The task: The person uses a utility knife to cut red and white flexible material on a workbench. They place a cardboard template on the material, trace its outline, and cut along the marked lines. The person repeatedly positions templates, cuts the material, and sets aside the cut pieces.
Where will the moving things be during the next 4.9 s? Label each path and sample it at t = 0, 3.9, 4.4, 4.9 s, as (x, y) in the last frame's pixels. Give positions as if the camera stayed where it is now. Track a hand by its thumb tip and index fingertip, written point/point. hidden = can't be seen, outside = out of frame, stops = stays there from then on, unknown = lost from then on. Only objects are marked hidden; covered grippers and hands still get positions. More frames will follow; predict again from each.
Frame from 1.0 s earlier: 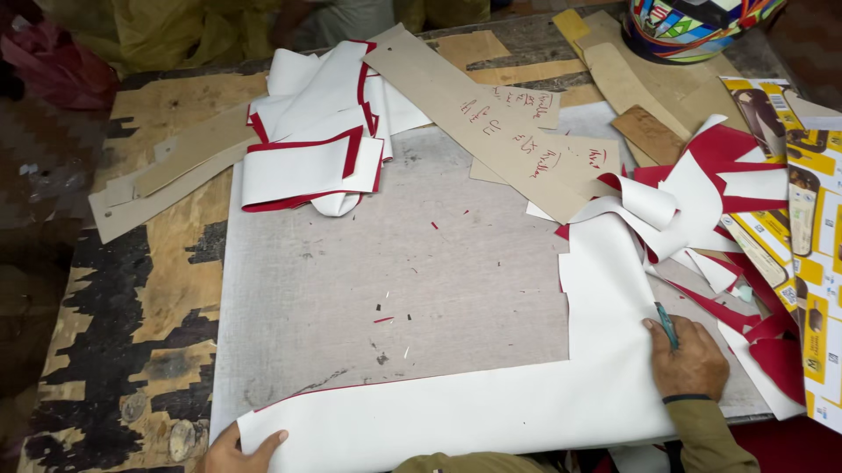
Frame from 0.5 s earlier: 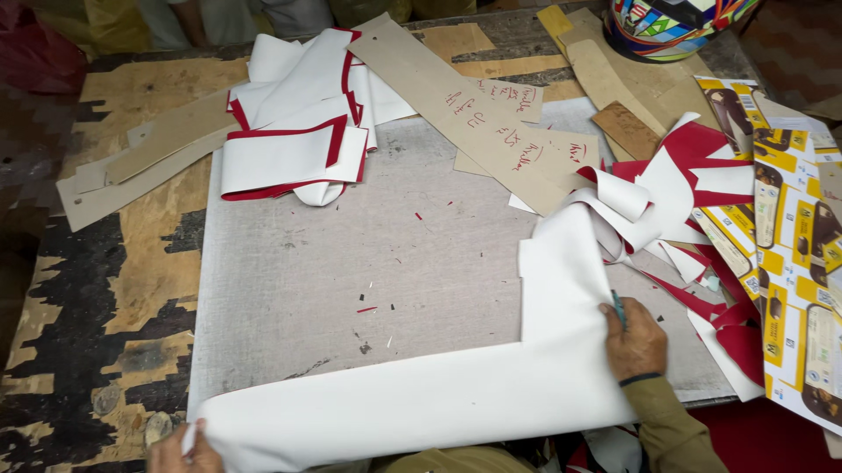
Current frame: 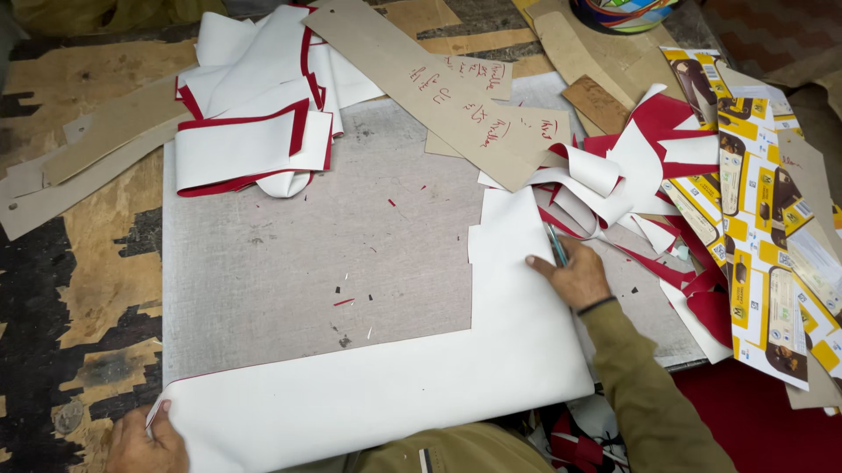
large white sheet with red backing: (414, 374) (372, 402) (416, 413) (620, 411)
left hand: (163, 389)/(157, 404) (146, 414)/(155, 433) (155, 425)/(162, 431) (421, 386)/(431, 377)
right hand: (530, 263)/(547, 249) (548, 391)/(566, 383) (648, 382)/(648, 378) (756, 400)/(742, 404)

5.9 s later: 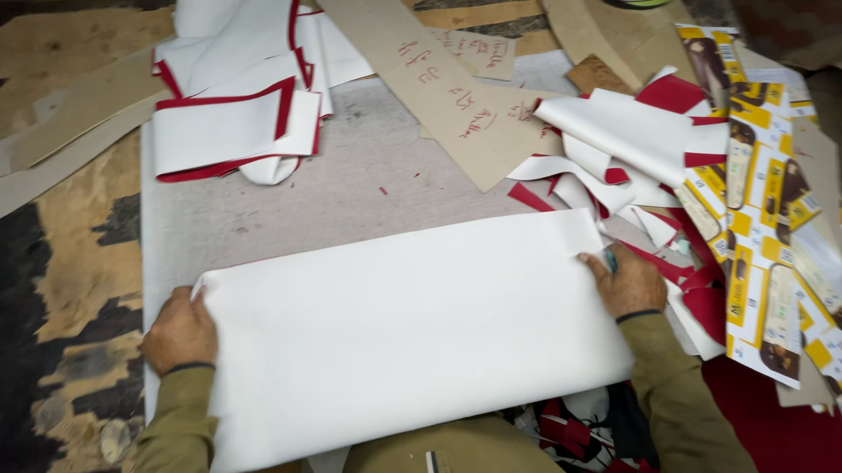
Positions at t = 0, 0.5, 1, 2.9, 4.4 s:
teal utility knife: (610, 260) (654, 352) (661, 351) hidden (560, 285)
large white sheet with red backing: (414, 335) (408, 325) (414, 338) (407, 374) (405, 379)
long cardboard template with red writing: (428, 72) (428, 72) (428, 72) hidden (368, 315)
left hand: (198, 285)/(191, 292) (197, 285)/(194, 300) (213, 300)/(203, 313) (210, 298)/(211, 286) (243, 392)/(211, 372)
right hand: (582, 259)/(611, 255) (621, 336)/(635, 352) (631, 346)/(650, 352) unknown

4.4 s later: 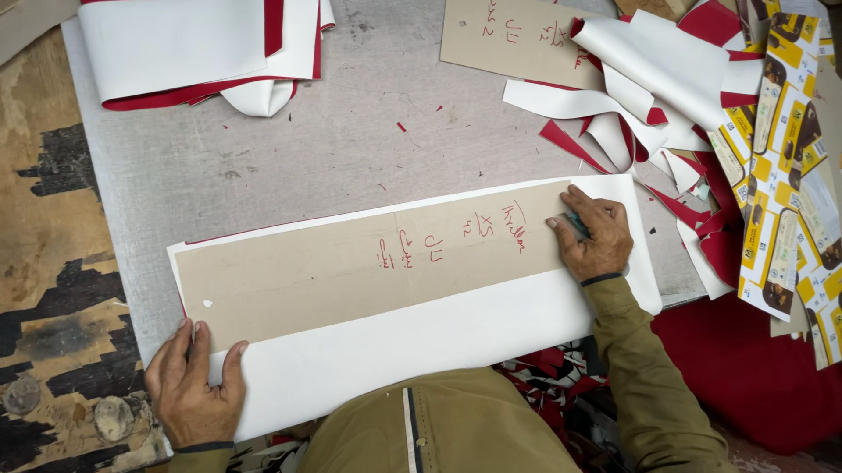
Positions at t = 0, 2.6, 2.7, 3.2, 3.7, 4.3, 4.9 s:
teal utility knife: (576, 225) hidden hidden (527, 165) (177, 257) (176, 217) (196, 239)
long cardboard template with red writing: (382, 263) (403, 239) (402, 238) (375, 261) (336, 276) (300, 279) (321, 302)
left hand: (241, 349)/(201, 332) (294, 306)/(247, 282) (311, 296)/(251, 268) (330, 296)/(256, 269) (335, 295)/(273, 279) (331, 300)/(263, 280) (330, 304)/(263, 282)
right hand: (549, 222)/(565, 198) (535, 196)/(534, 185) (536, 192)/(534, 181) (484, 158)/(471, 147) (211, 312)/(185, 333) (226, 282)/(196, 291) (189, 256)/(166, 251)

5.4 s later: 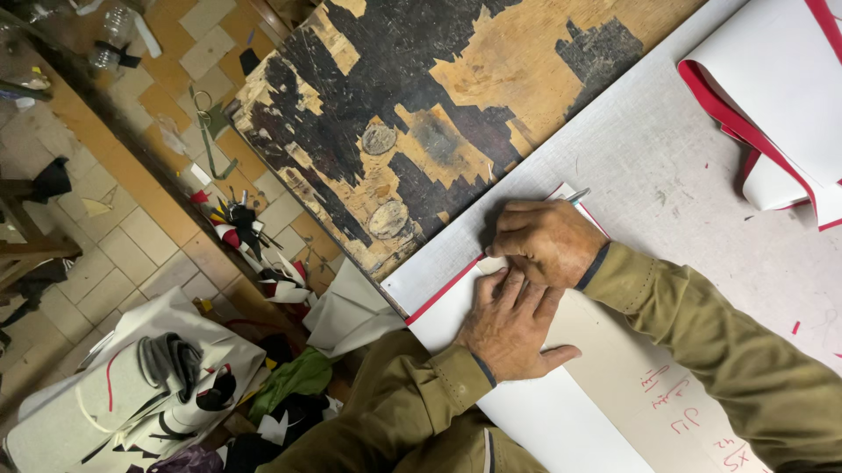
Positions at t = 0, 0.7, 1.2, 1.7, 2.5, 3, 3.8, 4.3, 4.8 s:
teal utility knife: (568, 201) (655, 135) (664, 242) (673, 340) outside outside hidden hidden hidden
long cardboard template with red writing: (645, 378) (651, 372) (666, 391) (661, 385) (594, 361) (624, 377) (640, 371) (648, 380) (649, 385)
left hand: (574, 355)/(556, 274) (573, 355)/(556, 281) (565, 360)/(550, 281) (560, 362)/(548, 279) (520, 342)/(514, 270) (526, 323)/(522, 265) (492, 255)/(515, 235) (483, 253)/(556, 232) (488, 250)/(563, 234)
right hand: (510, 259)/(495, 250) (597, 184)/(570, 183) (576, 211)/(578, 201) (622, 292)/(617, 274) outside outside outside unknown

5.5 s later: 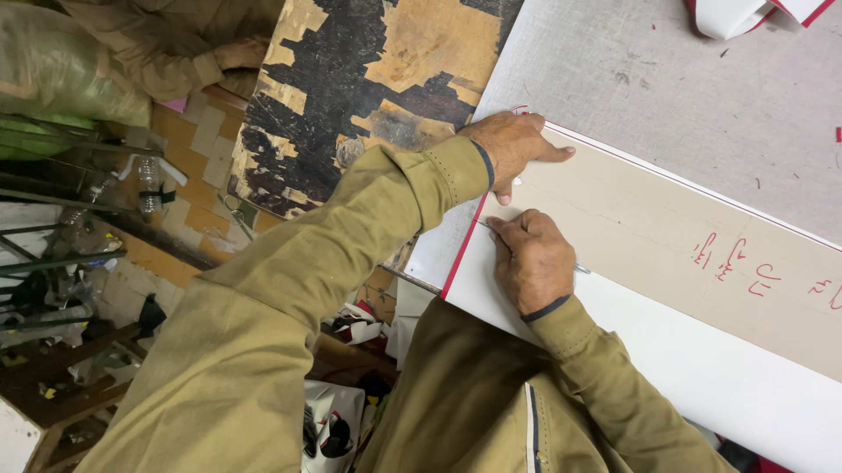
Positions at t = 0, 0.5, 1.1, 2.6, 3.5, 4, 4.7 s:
teal utility knife: (576, 267) (615, 289) outside outside outside outside outside
long cardboard template with red writing: (710, 256) (728, 257) (608, 255) outside outside outside outside
left hand: (498, 198)/(572, 153) (492, 206)/(558, 162) (457, 205)/(503, 158) outside outside outside outside
right hand: (497, 232)/(493, 221) (545, 271)/(534, 246) (773, 380)/(758, 355) outside outside outside outside

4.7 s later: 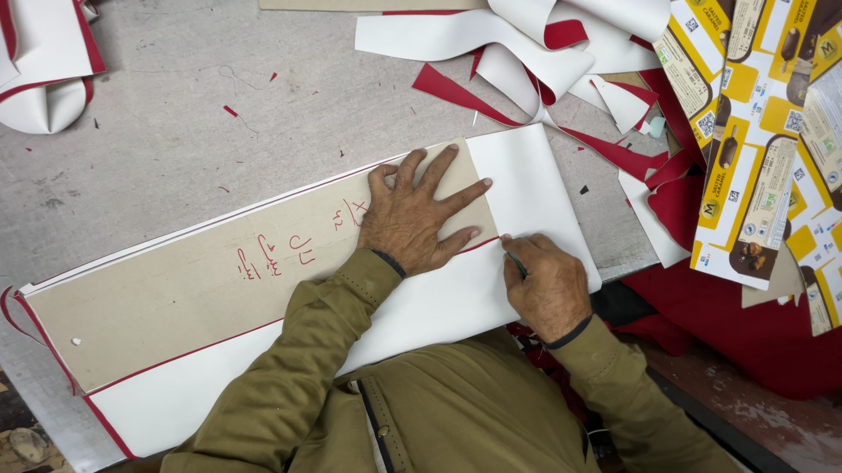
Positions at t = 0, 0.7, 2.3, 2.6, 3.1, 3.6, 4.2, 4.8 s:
teal utility knife: (516, 261) (610, 207) hidden hidden (505, 181) (416, 220) (301, 271) (232, 330)
long cardboard template with red writing: (263, 265) (267, 262) hidden (333, 142) (206, 109) stops
rectangular white strip with red backing: hidden hidden hidden (311, 229) (305, 231) (320, 202) (260, 226) (244, 238)
left hand: (477, 240)/(487, 182) (481, 274)/(488, 187) (139, 345)/(62, 345) (123, 329)/(103, 328) (120, 344)/(111, 317) (123, 329)/(118, 306) (127, 326)/(111, 325) (129, 327)/(112, 336)
right hand: (511, 258)/(506, 237) (551, 232)/(526, 223) unknown

